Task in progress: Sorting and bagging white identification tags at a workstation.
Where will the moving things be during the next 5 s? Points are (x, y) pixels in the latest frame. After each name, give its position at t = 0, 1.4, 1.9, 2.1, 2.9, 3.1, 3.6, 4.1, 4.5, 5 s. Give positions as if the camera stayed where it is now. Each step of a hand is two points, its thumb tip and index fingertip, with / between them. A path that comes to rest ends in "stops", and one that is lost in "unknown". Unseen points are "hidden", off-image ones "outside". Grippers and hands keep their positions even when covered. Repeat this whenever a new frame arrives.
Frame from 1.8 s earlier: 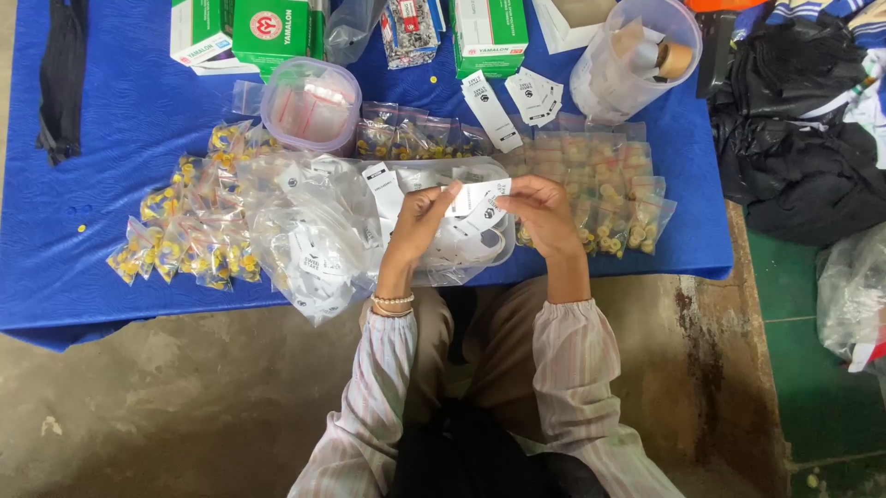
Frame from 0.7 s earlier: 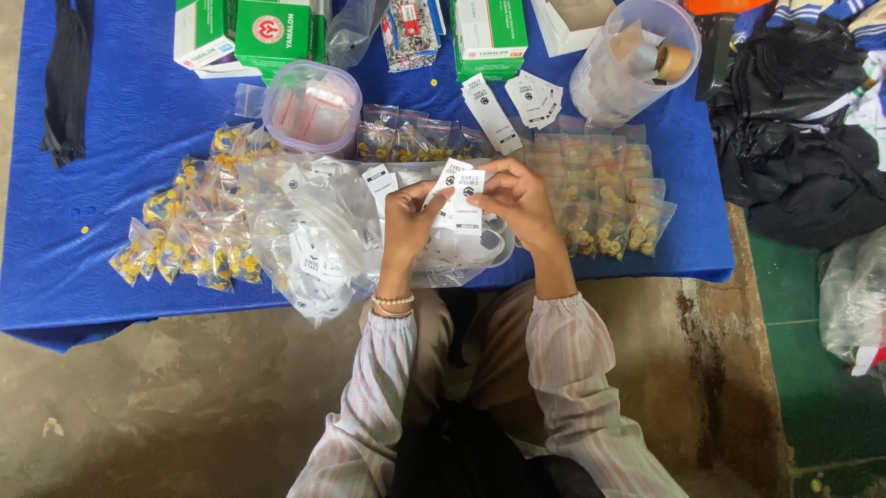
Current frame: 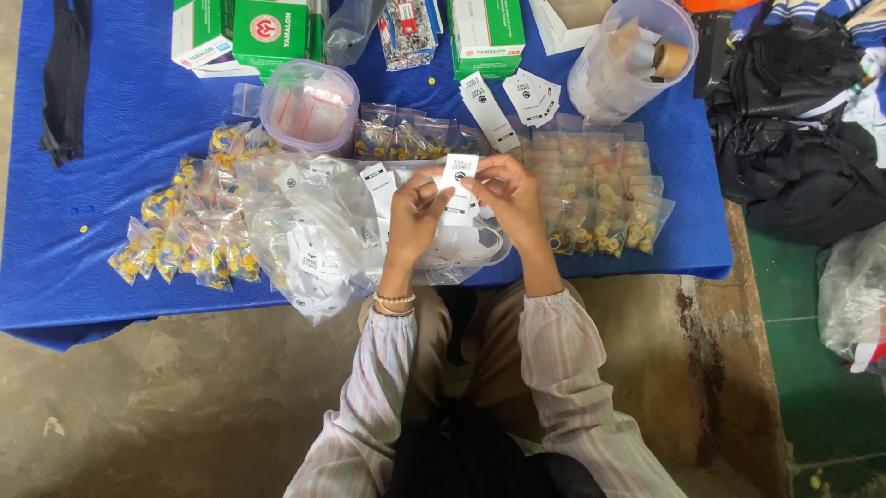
bunch of white tags: (458, 187) (466, 187) (434, 179) (430, 176) (451, 185) (445, 180) (451, 187) (435, 178) (432, 176) (453, 193)
white printed tag: hidden hidden hidden hidden (480, 192) (462, 175) (457, 177) hidden hidden hidden
left hand: (454, 188)/(454, 191) (462, 191)/(472, 177) (431, 183)/(442, 168) (428, 182)/(437, 163) (463, 189)/(469, 183) (446, 182)/(459, 185) (447, 188)/(451, 176) (429, 182)/(441, 169) (426, 181)/(437, 164) (448, 190)/(468, 183)
right hand: (465, 184)/(479, 164) (482, 182)/(489, 184) (489, 211)/(482, 201) (474, 216)/(470, 200) (483, 193)/(481, 183) (464, 192)/(453, 184) (453, 186)/(464, 168) (481, 224)/(468, 197) (479, 210)/(475, 203) (483, 194)/(476, 191)

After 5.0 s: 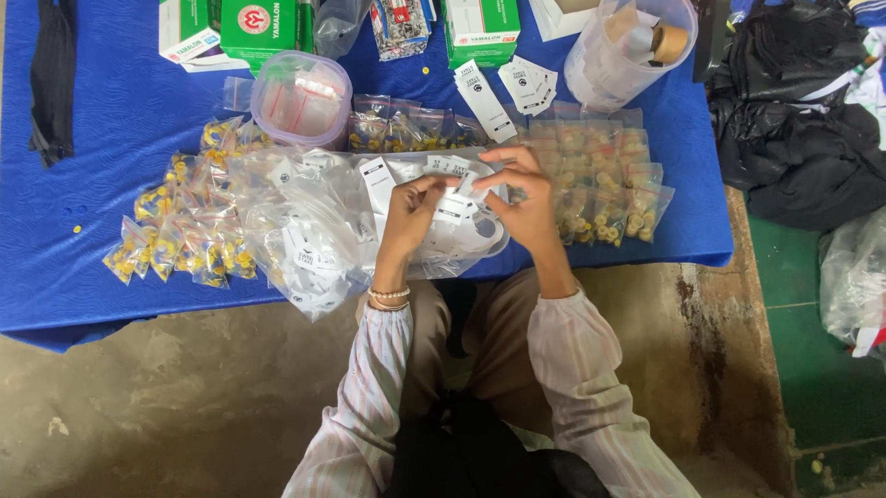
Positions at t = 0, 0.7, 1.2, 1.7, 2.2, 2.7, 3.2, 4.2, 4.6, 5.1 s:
bunch of white tags: (447, 185) (437, 181) (430, 172) stops
white printed tag: (473, 185) (487, 173) (433, 169) hidden hidden hidden hidden hidden hidden hidden
white printed tag: hidden hidden hidden hidden (480, 204) (486, 207) (491, 198) (434, 169) hidden hidden
left hand: (442, 182)/(462, 175) (432, 171)/(441, 175) (432, 180)/(419, 163) (424, 178)/(437, 171) (422, 179)/(436, 159) (421, 180)/(436, 162) (421, 179)/(435, 161) (424, 176)/(407, 158) (422, 179)/(435, 162) (422, 179)/(436, 164)
right hand: (478, 185)/(471, 183) (479, 188)/(486, 174) (469, 170)/(471, 153) (476, 200)/(473, 198) (487, 195)/(482, 189) (489, 199)/(489, 189) (506, 187)/(495, 176) (489, 173)/(492, 165) (482, 213)/(477, 214) (511, 249)/(502, 254)

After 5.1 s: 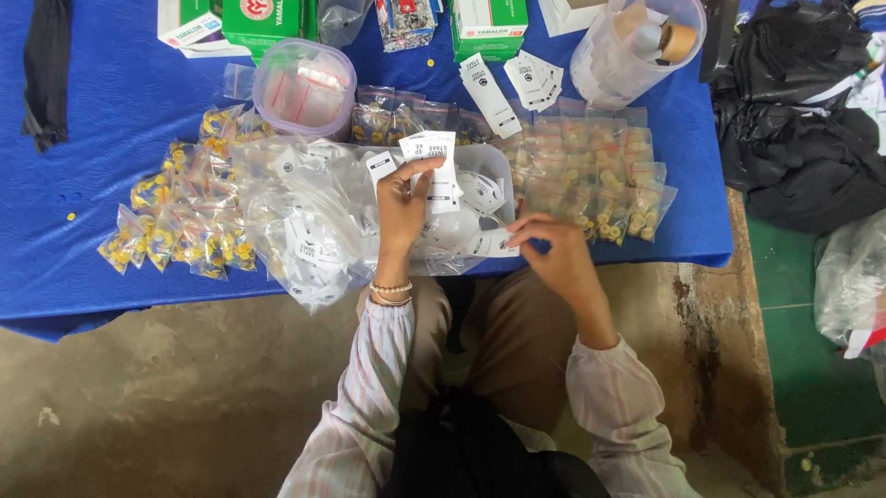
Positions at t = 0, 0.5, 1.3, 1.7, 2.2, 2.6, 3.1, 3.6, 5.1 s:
bunch of white tags: (433, 169) (466, 192) (463, 199) (458, 188) (438, 181) (436, 175) (439, 177) (459, 183) (439, 172)
white printed tag: (494, 243) (481, 204) (473, 192) (472, 172) hidden hidden hidden hidden hidden
white printed tag: hidden hidden hidden hidden hidden hidden (479, 204) (469, 184) hidden
left hand: (429, 173)/(443, 158) (469, 184)/(489, 184) (466, 187)/(471, 189) (461, 190)/(465, 184) (430, 176)/(425, 177) (432, 177)/(445, 176) (432, 180)/(452, 167) (458, 178)/(465, 188) (429, 171)/(444, 155)
right hand: (516, 246)/(507, 251) (496, 192)/(492, 192) (478, 163)/(482, 151) (472, 174)/(486, 138) (477, 219)/(483, 201) (498, 192)/(496, 190) (488, 211)/(488, 208) (475, 206)/(476, 208) (477, 221)/(491, 214)

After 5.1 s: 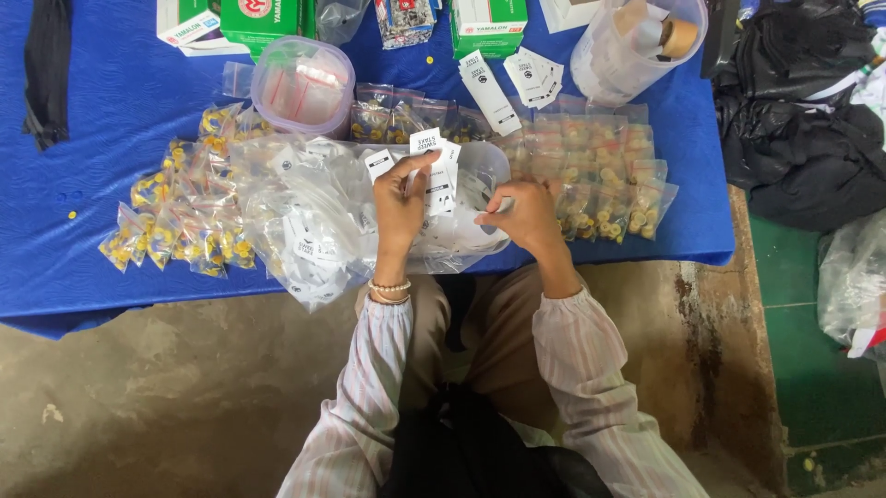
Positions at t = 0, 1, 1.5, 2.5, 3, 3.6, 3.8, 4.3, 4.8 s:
bunch of white tags: (436, 170) (440, 174) (441, 175) (398, 153) (412, 161) (440, 171) (446, 174) (451, 160) (429, 185)
white printed tag: hidden hidden (496, 182) (478, 175) (430, 170) hidden hidden hidden hidden
left hand: (426, 169)/(441, 153) (438, 176)/(412, 133) (440, 181)/(409, 136) (402, 162)/(350, 132) (417, 163)/(371, 139) (446, 184)/(418, 139) (434, 173)/(415, 141) (454, 169)/(419, 125) (425, 154)/(403, 124)
right hand: (476, 219)/(489, 213) (484, 191)/(473, 195) (504, 176)/(496, 184) (485, 181)/(498, 171) (487, 201)/(483, 201) (481, 195)/(468, 202) (484, 188)/(474, 197) (460, 186)/(466, 174) (454, 197)/(462, 187)

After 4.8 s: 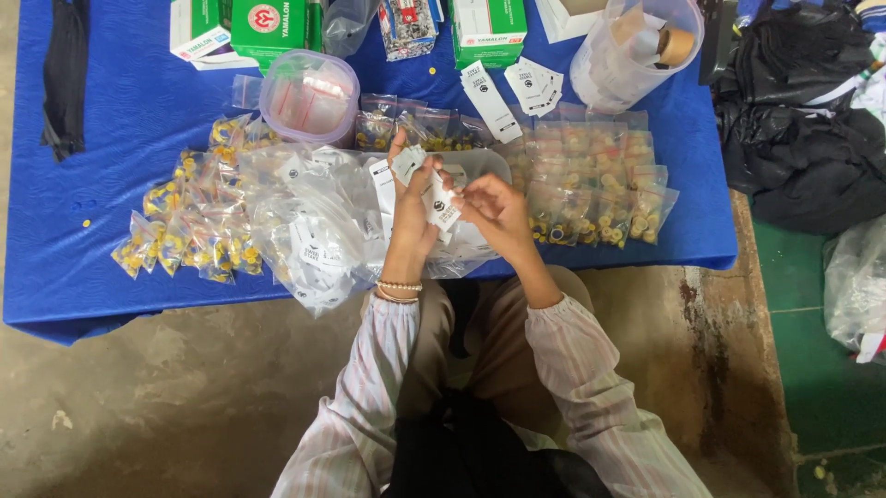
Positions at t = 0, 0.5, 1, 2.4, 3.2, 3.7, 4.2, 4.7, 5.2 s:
bunch of white tags: (432, 191) (431, 188) (436, 194) (457, 189) (476, 181) (479, 177) (480, 171) stops
left hand: (427, 161)/(406, 132) (405, 152)/(417, 142) (410, 156)/(427, 159) (449, 164)/(449, 170) (463, 171)/(474, 182) (470, 179)/(462, 173) (461, 184)/(457, 187) (478, 179)/(459, 168) (461, 172)/(455, 175)
right hand: (456, 203)/(464, 193) (437, 231)/(447, 229) (441, 224)/(461, 220) (447, 201)/(451, 201) (465, 184)/(475, 187) (475, 177)/(487, 179) stops

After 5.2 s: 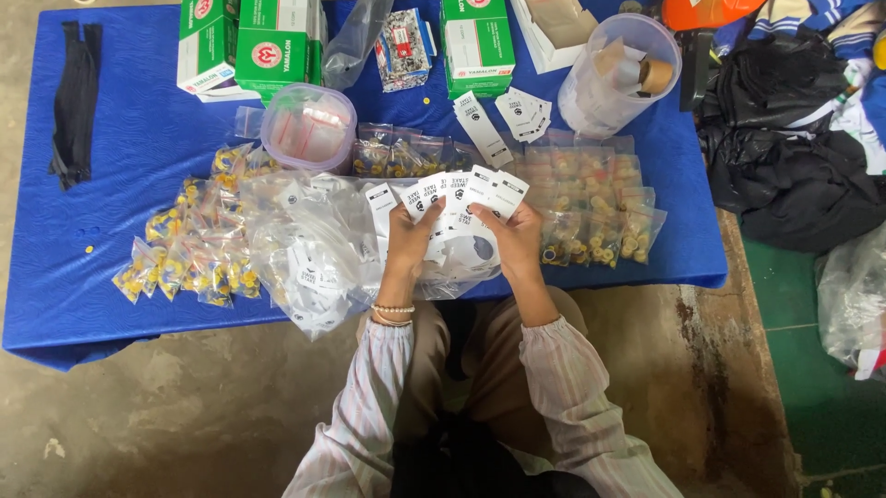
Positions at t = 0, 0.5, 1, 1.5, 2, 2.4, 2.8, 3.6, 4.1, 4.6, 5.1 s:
bunch of white tags: (465, 194) (471, 195) (459, 198) (461, 203) (455, 207) (449, 205) (447, 204) (454, 207) (454, 207) (454, 211) (454, 247)
left hand: (452, 198)/(446, 200) (450, 208)/(448, 216) (461, 201)/(442, 199) (465, 211)/(452, 202) (466, 212)/(452, 192) (463, 204)/(455, 197) (469, 207)/(451, 198) (453, 192)/(445, 202) (439, 198)/(428, 208) (460, 196)/(451, 205) (441, 194)/(465, 205)
right hand: (466, 206)/(482, 199) (468, 203)/(478, 200) (472, 206)/(478, 198) (479, 199)/(486, 200) (464, 205)/(471, 199) (457, 213)/(466, 208) (467, 208)/(474, 195) (474, 202)/(484, 203) (472, 202)/(485, 202) (459, 215)/(468, 207) (492, 248)/(481, 245)

